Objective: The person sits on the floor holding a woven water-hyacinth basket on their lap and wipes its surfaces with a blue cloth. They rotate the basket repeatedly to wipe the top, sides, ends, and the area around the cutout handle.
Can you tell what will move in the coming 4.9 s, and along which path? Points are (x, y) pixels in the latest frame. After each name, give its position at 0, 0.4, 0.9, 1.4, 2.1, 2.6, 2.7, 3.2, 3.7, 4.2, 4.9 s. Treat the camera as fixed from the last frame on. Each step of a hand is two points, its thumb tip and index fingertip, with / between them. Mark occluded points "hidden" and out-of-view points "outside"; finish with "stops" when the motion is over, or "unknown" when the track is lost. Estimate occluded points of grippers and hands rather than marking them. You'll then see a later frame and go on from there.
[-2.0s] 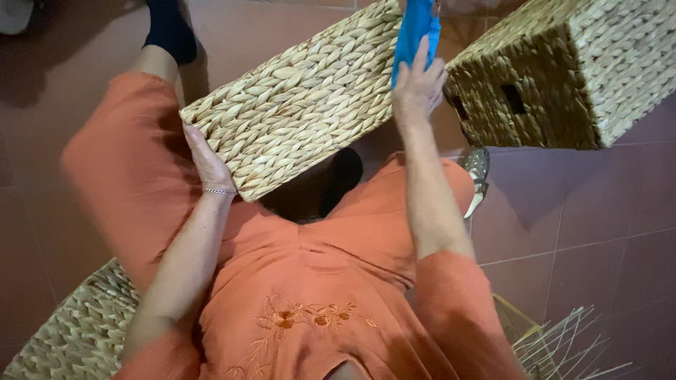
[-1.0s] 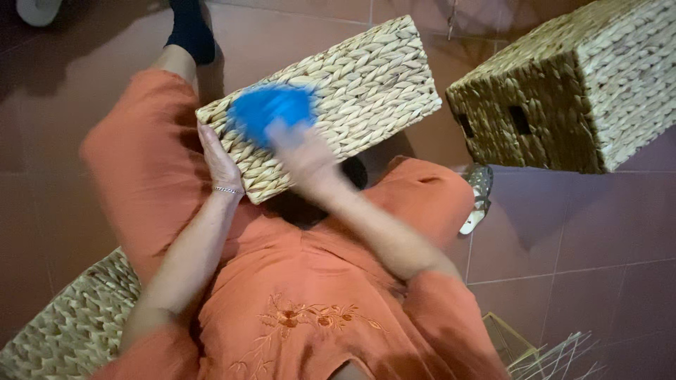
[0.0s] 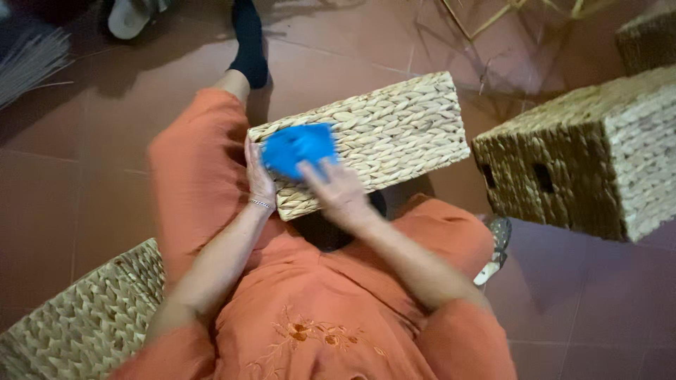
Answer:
woven water-hyacinth basket: (361, 142) (355, 143) (357, 140) (350, 128) (350, 128) (350, 128) (350, 128) (357, 142) (353, 145) (344, 147) (329, 149)
blue cloth: (299, 149) (434, 96) (414, 103) (307, 126) (306, 124) (389, 90) (335, 117) (467, 106) (354, 127) (292, 177) (346, 147)
left hand: (253, 145)/(254, 131) (255, 139)/(251, 126) (267, 131)/(249, 112) (423, 233)/(443, 215) (403, 216)/(419, 202) (402, 244)/(418, 236) (364, 202)/(373, 192) (269, 130)/(259, 111) (252, 133)/(245, 118) (244, 143)/(236, 126) (227, 137)/(230, 127)
right hand: (320, 185)/(308, 161) (405, 129)/(427, 104) (405, 139)/(413, 112) (326, 152)/(329, 129) (324, 145)/(328, 121) (378, 130)/(385, 104) (339, 157)/(337, 130) (435, 123)/(458, 103) (360, 161)/(360, 140) (309, 204)/(307, 183) (345, 184)/(340, 170)

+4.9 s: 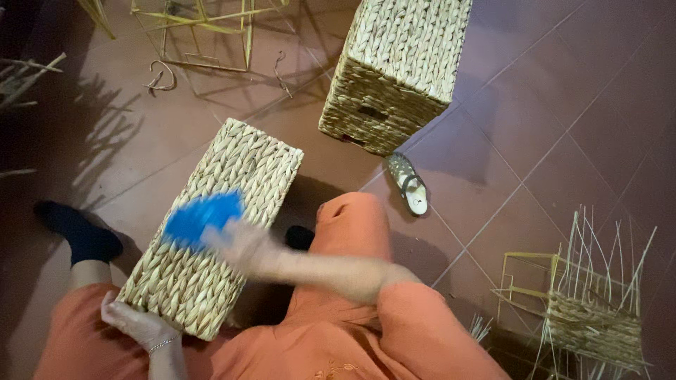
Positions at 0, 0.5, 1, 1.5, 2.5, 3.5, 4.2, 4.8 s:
woven water-hyacinth basket: (217, 227) (211, 233) (232, 211) (231, 203) (232, 203) (232, 206) (230, 209) (213, 214)
blue cloth: (203, 220) (255, 129) (181, 253) (200, 219) (182, 264) (258, 110) (241, 147) (273, 117)
left hand: (112, 304)/(112, 294) (114, 305)/(112, 295) (130, 289)/(124, 281) (123, 282)/(124, 273) (120, 280)/(119, 271) (122, 288)/(134, 268) (138, 280)/(130, 274) (142, 294)/(144, 284)
right hand: (233, 244)/(215, 239) (248, 160)/(248, 135) (218, 265)/(199, 261) (231, 240)/(213, 224) (225, 268)/(196, 263) (261, 141)/(250, 118) (264, 172)/(243, 150) (274, 125)/(276, 104)

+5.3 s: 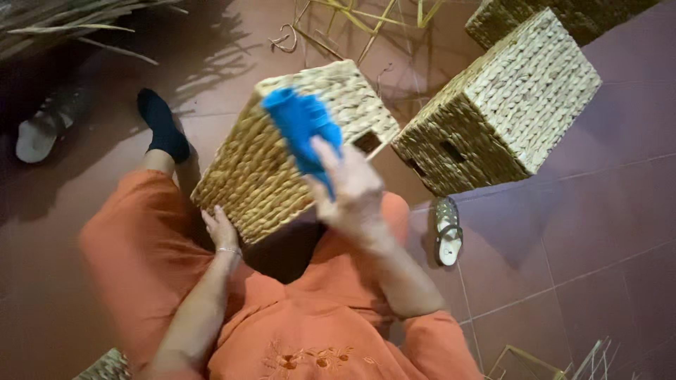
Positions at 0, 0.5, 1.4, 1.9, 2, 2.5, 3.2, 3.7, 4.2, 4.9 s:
woven water-hyacinth basket: (290, 148) (253, 173) (273, 185) (271, 178) (277, 179) (268, 174) (261, 175) (258, 186) (266, 179) (265, 179)
blue cloth: (303, 129) (186, 255) (276, 129) (207, 226) (232, 179) (197, 233) (200, 246) (303, 130) (295, 129) (294, 86)
left hand: (215, 196)/(198, 196) (162, 184)/(171, 171) (183, 186)/(202, 174) (174, 190)/(195, 176) (177, 191)/(198, 179) (156, 191)/(187, 177) (152, 194)/(181, 179) (152, 193)/(180, 178) (161, 191)/(185, 176) (161, 185)/(191, 170)
right hand: (312, 178)/(319, 138) (221, 285)/(193, 264) (287, 167)/(277, 146) (234, 256)/(212, 237) (265, 207)/(245, 191) (226, 255)/(202, 239) (234, 265)/(208, 246) (302, 168)/(295, 142) (301, 164)/(292, 141) (291, 125)/(286, 97)

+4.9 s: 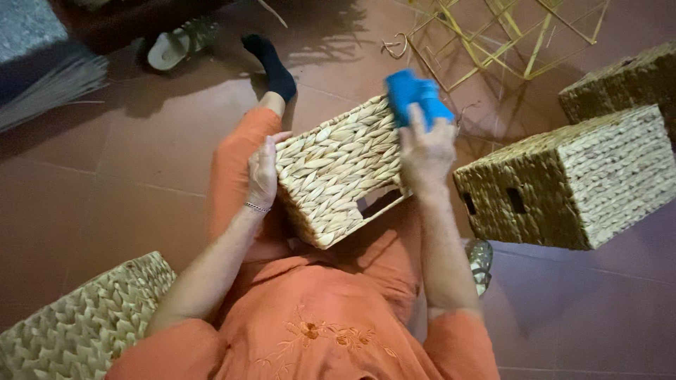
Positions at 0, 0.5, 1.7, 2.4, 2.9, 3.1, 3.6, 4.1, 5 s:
woven water-hyacinth basket: (349, 169) (352, 168) (322, 177) (315, 180) (320, 181) (319, 185) (348, 181) (340, 175) (324, 168)
blue cloth: (416, 99) (306, 177) (332, 161) (353, 158) (411, 139) (405, 154) (428, 161) (399, 149) (345, 134)
left hand: (264, 140)/(288, 136) (256, 142)/(281, 140) (232, 152)/(258, 147) (227, 158)/(252, 152) (242, 174)/(254, 160) (252, 210)/(241, 186) (271, 201)/(271, 184) (248, 182)/(240, 161) (234, 165)/(224, 149)
right hand: (395, 132)/(405, 106) (321, 211)/(315, 190) (337, 201)/(335, 175) (355, 198)/(354, 176) (402, 169)/(413, 148) (412, 169)/(410, 151) (432, 199)/(438, 168) (397, 176)/(410, 154) (351, 174)/(364, 149)

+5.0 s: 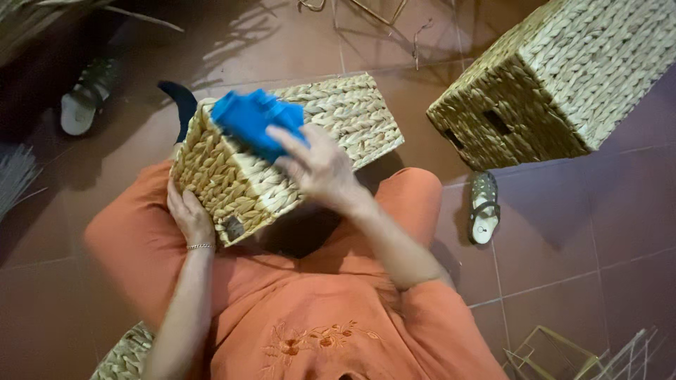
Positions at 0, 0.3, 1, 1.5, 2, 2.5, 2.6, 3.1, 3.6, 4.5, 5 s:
woven water-hyacinth basket: (283, 153) (282, 161) (323, 142) (314, 121) (314, 128) (318, 124) (315, 125) (320, 126) stops
blue cloth: (258, 121) (391, 103) (430, 83) (250, 159) (392, 54) (295, 110) (353, 71) (254, 161) (384, 81) (280, 131) (406, 68)
left hand: (187, 190)/(171, 177) (184, 193)/(174, 179) (223, 175)/(224, 161) (241, 167)/(225, 154) (254, 177)/(211, 146) (271, 195)/(213, 143) (270, 198)/(218, 137) (261, 208)/(215, 139) (260, 212)/(215, 137) stops
right hand: (287, 160)/(285, 129) (381, 112)/(392, 93) (416, 94)/(435, 72) (282, 176)/(268, 158) (370, 81)/(387, 53) (316, 137)/(303, 119) (357, 102)/(356, 78) (285, 183)/(266, 169) (369, 111)/(376, 90) (300, 160)/(290, 145) (385, 84)/(400, 61)

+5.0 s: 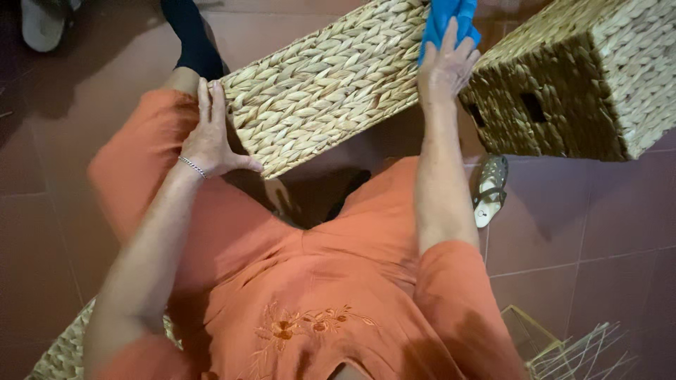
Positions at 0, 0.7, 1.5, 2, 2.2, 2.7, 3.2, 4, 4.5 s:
blue cloth: (448, 21) (432, 37) (358, 59) (355, 60) (354, 56) (318, 76) (344, 62) (262, 114) (407, 20)
right hand: (418, 37)/(443, 11) (405, 66)/(420, 36) (360, 86)/(367, 56) (374, 82)/(376, 62) (353, 85)/(374, 66) (327, 117)/(329, 92) (366, 72)/(372, 58) (305, 133)/(298, 114) (401, 57)/(420, 44)

